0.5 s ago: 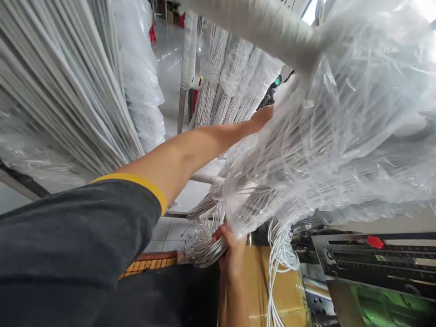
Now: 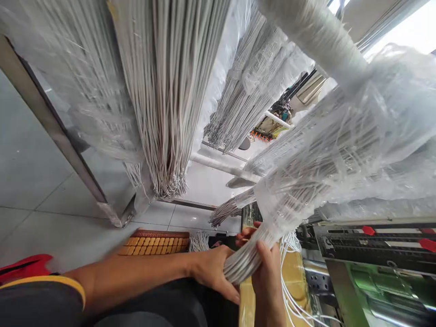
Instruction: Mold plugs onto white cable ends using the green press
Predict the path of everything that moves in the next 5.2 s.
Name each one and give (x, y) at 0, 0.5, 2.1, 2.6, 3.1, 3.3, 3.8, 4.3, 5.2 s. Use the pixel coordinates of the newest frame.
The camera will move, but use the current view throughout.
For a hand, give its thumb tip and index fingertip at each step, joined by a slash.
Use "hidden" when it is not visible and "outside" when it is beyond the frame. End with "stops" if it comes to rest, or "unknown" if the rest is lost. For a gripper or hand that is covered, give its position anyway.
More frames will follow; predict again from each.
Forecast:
large bundle of white cables: (276, 218) outside (287, 234) (272, 279) (278, 287) (281, 290) (275, 282) (274, 303) (273, 276)
small bunch of white cables with bare connectors: hidden hidden hidden hidden hidden hidden (300, 325) (300, 325) outside
right hand: (257, 250)/(255, 232) outside (280, 222)/(295, 220) (270, 231)/(283, 224) outside outside outside outside outside

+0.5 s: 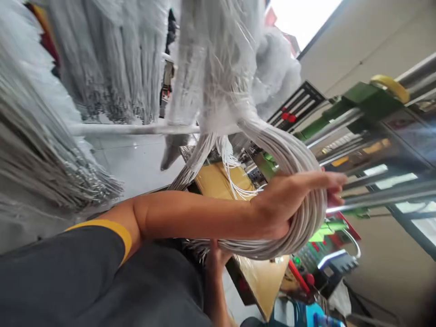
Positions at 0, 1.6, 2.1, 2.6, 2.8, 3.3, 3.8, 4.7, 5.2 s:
large bundle of white cables: (283, 150) (224, 155) (227, 187) (230, 186) (231, 186) (227, 185) (230, 194) (225, 183) (228, 175)
small bunch of white cables with bare connectors: hidden hidden hidden hidden hidden (248, 195) (248, 195) (252, 205) (265, 212)
left hand: (348, 173)/(337, 180) (178, 115)/(158, 88) unknown
right hand: (211, 233)/(211, 228) (215, 149)/(224, 141) (212, 159)/(219, 149) (260, 263)/(257, 255) (254, 272)/(251, 264) (275, 239)/(276, 235) (277, 232)/(275, 222) (267, 232)/(264, 231) (270, 229)/(269, 232)

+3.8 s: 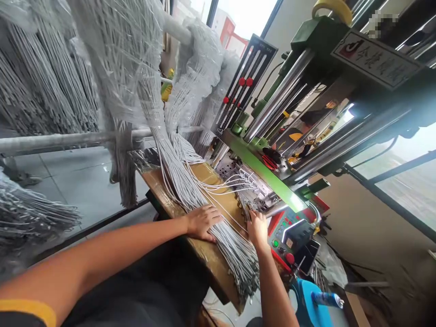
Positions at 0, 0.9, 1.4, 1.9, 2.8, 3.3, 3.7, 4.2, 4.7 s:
large bundle of white cables: (187, 193) (180, 182) (181, 172) stops
small bunch of white cables with bare connectors: (221, 207) (217, 200) (229, 203) (199, 200) (196, 211) (192, 189) (190, 195) (197, 212) (197, 211)
metal fixture bar: (244, 207) (244, 207) (244, 207) (244, 207) (243, 210) (236, 214) (233, 215) stops
left hand: (217, 244)/(224, 223) (208, 233)/(221, 221) (224, 209)/(234, 204) (216, 222)/(210, 229) (223, 210)/(217, 216) (222, 213)/(223, 216) (215, 222)/(224, 228) (225, 215)/(227, 219) (226, 208)/(225, 208)
right hand: (249, 222)/(247, 213) (238, 224)/(235, 224) (238, 220)/(237, 223) (229, 238)/(227, 237) (249, 226)/(247, 221) (233, 221)/(234, 218) unknown

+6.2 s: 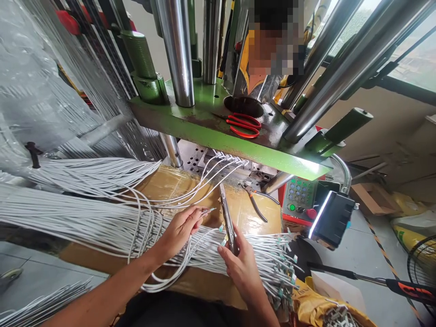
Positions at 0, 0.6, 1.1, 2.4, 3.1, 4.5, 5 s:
small bunch of white cables with bare connectors: (170, 280) (172, 276) (172, 275) (175, 270) (184, 264) (194, 259) (194, 259)
metal fixture bar: (228, 221) (227, 220) (228, 220) (230, 218) (239, 224) (251, 231) (251, 231)
left hand: (204, 210)/(208, 211) (211, 217)/(219, 219) (214, 211)/(220, 210) (215, 204)/(219, 206) (221, 210)/(229, 202) (221, 176)/(220, 177) (219, 174)/(218, 178)
right hand: (220, 244)/(227, 223) (220, 243)/(228, 223) (221, 243)/(228, 223) (221, 242)/(228, 224) (236, 249)/(236, 225) unknown

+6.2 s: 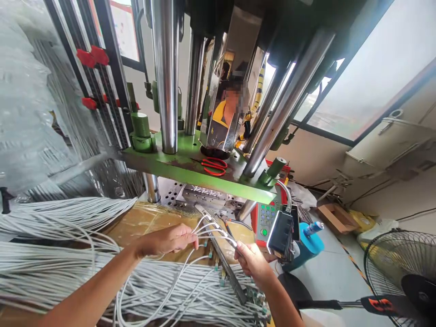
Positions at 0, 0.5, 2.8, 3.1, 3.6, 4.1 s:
small bunch of white cables with bare connectors: (167, 304) (167, 304) (156, 322) (153, 322) (182, 247) (180, 244)
metal fixture bar: (228, 270) (228, 270) (220, 247) (217, 243) (207, 192) (207, 192)
left hand: (198, 236)/(196, 249) (200, 241)/(196, 254) (111, 223)/(121, 206) (195, 240)/(198, 212) (199, 189)/(196, 185) (197, 191)/(192, 188)
right hand: (238, 240)/(236, 259) (239, 245)/(238, 264) (222, 275)/(226, 259) (219, 268)/(218, 252) (219, 194)/(222, 188) (220, 191)/(220, 189)

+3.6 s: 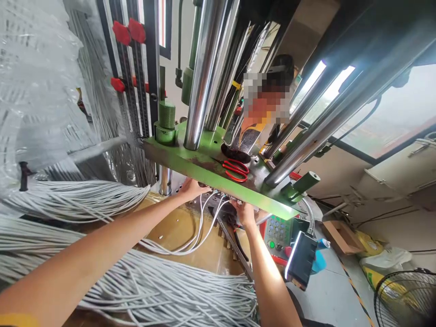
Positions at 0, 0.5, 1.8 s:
left hand: (211, 189)/(208, 183) (209, 190)/(204, 186) (201, 191)/(205, 192)
right hand: (231, 197)/(235, 192) (231, 194)/(231, 191) (231, 204)/(224, 192)

